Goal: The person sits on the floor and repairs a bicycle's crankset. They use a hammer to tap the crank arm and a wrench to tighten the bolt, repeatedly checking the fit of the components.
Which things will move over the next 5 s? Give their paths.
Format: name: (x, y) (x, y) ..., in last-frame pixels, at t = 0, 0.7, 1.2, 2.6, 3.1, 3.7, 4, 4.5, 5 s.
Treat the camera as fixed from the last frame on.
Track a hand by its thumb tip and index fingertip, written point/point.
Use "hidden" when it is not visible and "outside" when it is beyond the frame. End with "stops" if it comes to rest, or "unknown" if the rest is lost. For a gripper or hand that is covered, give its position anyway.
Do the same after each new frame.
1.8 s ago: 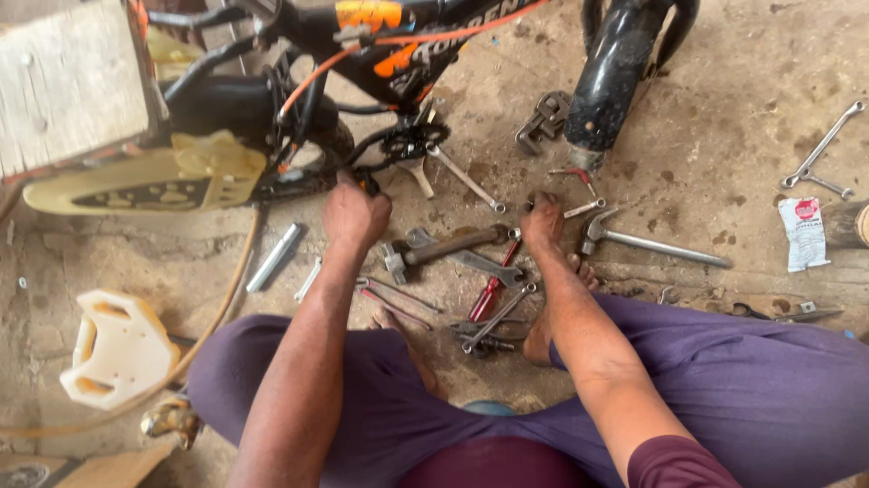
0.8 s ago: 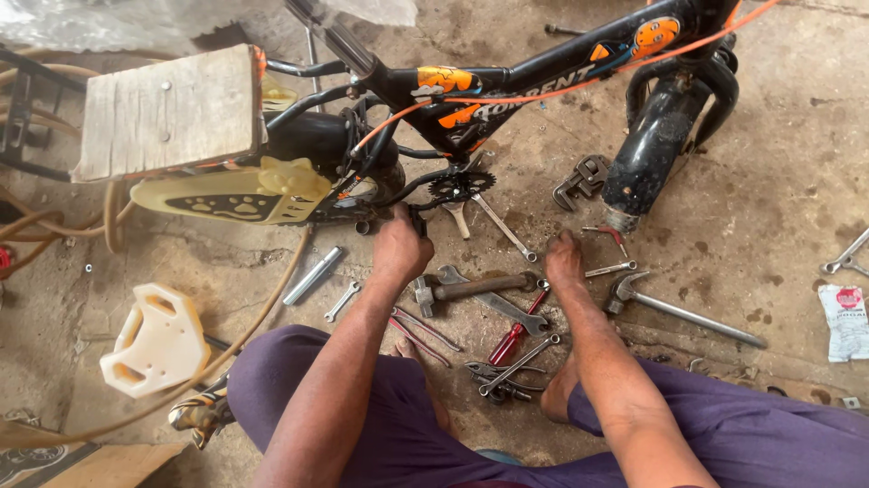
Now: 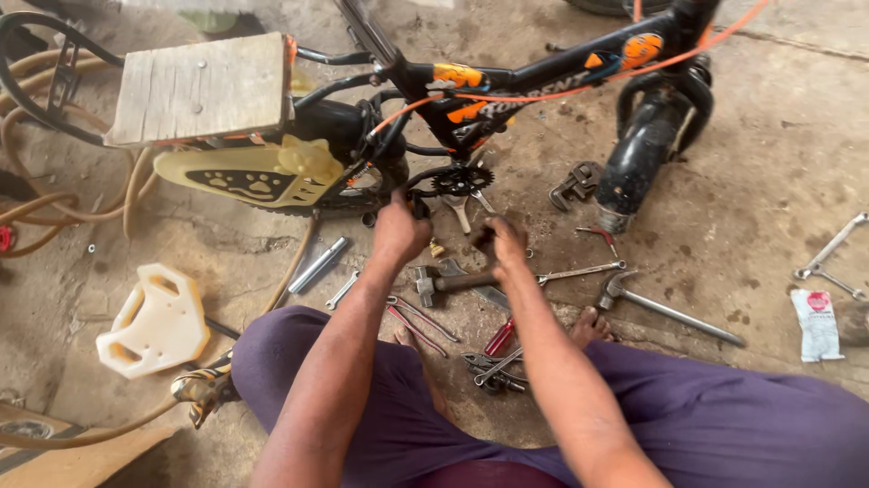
left hand: (422, 219)/(402, 189) (417, 231)/(403, 203) (432, 242)/(416, 219) (441, 192)/(440, 173) (443, 195)/(441, 175) (428, 192)/(434, 167) (428, 190)/(436, 166) (424, 196)/(432, 168) (429, 194)/(439, 167)
right hand: (489, 221)/(488, 221) (471, 192)/(469, 192) (471, 193)/(465, 193) (466, 186)/(471, 184) (453, 200)/(470, 189) (450, 222)/(478, 188) (453, 221)/(482, 180) (446, 224)/(471, 188) (467, 185)/(470, 178)

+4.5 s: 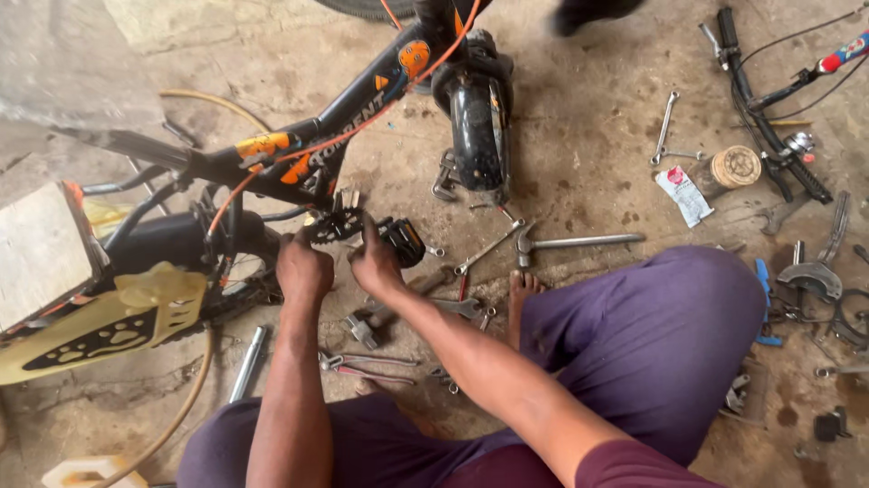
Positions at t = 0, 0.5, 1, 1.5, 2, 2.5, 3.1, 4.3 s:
left hand: (315, 258)/(313, 229) (318, 255)/(317, 226) (323, 256)/(322, 235) (331, 250)/(322, 220) (336, 259)/(322, 226) (338, 262)/(321, 222) stops
right hand: (352, 270)/(360, 228) (353, 229)/(353, 221) (359, 230)/(365, 227) (379, 260)/(367, 226) (366, 254)/(363, 233) (360, 237)/(360, 229) stops

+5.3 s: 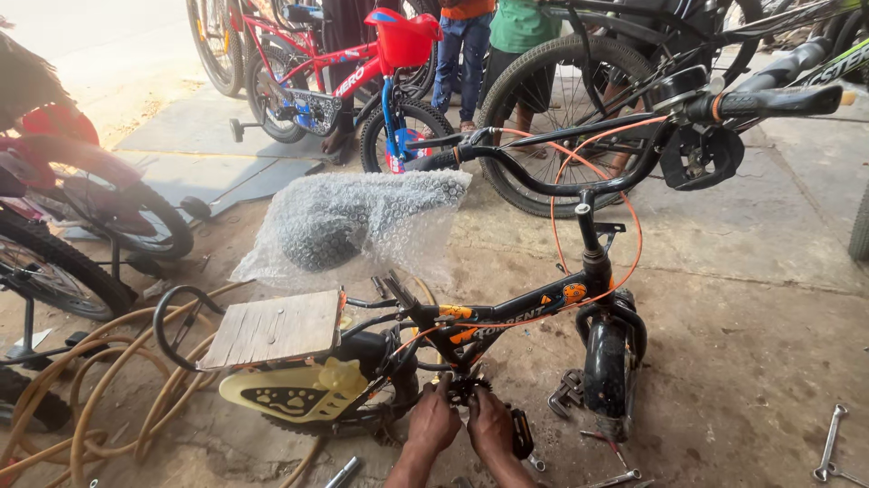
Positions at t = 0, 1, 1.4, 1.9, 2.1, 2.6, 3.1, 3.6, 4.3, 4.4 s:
left hand: (447, 410)/(445, 373) (449, 410)/(442, 377) (450, 404)/(445, 371) (452, 413)/(444, 374) (452, 413)/(444, 375) (458, 408)/(450, 372) (464, 407)/(453, 370) (461, 407)/(450, 370) (470, 392)/(464, 370) (468, 395)/(465, 380)
right hand: (474, 401)/(476, 390) (465, 457)/(469, 435) (503, 404)/(530, 381) (543, 377)/(595, 329) (540, 384)/(592, 332) (547, 381)/(600, 333) (552, 380)/(600, 332) (533, 388)/(539, 358) (513, 386)/(515, 364) (512, 384)/(513, 364)

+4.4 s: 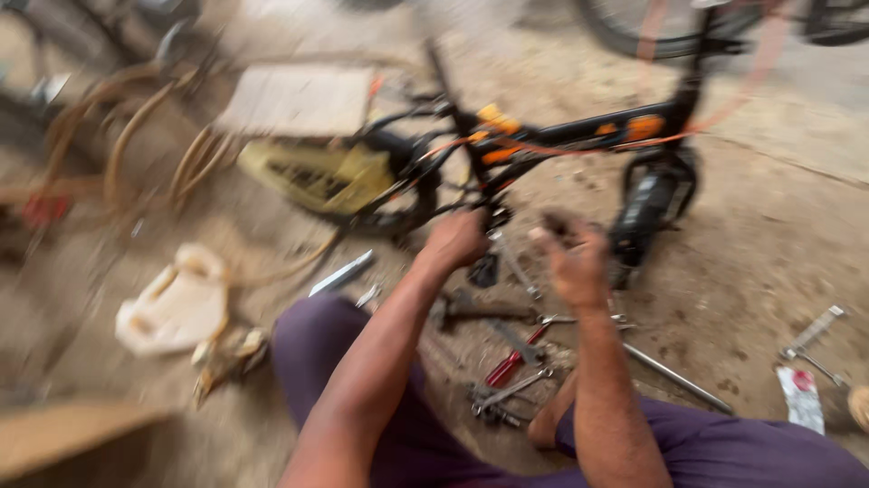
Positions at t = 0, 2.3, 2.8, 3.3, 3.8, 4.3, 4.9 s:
black crankset with pedals: (489, 220) (469, 216) stops
left hand: (482, 237)/(481, 222) (559, 257)/(562, 244) unknown

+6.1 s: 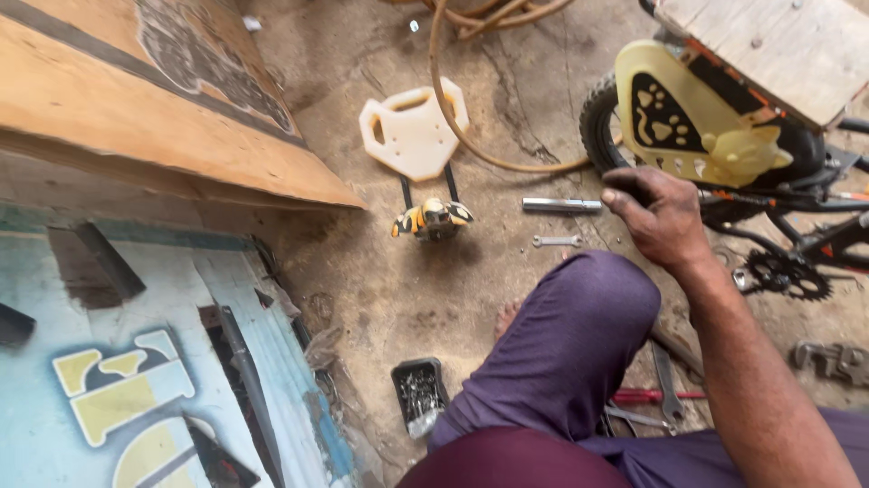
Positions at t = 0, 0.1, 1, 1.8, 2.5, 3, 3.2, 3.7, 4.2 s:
left hand: (208, 301)/(172, 292) (208, 301)/(172, 292) outside outside unknown
right hand: (608, 195)/(610, 178) (614, 190)/(616, 173) outside outside unknown

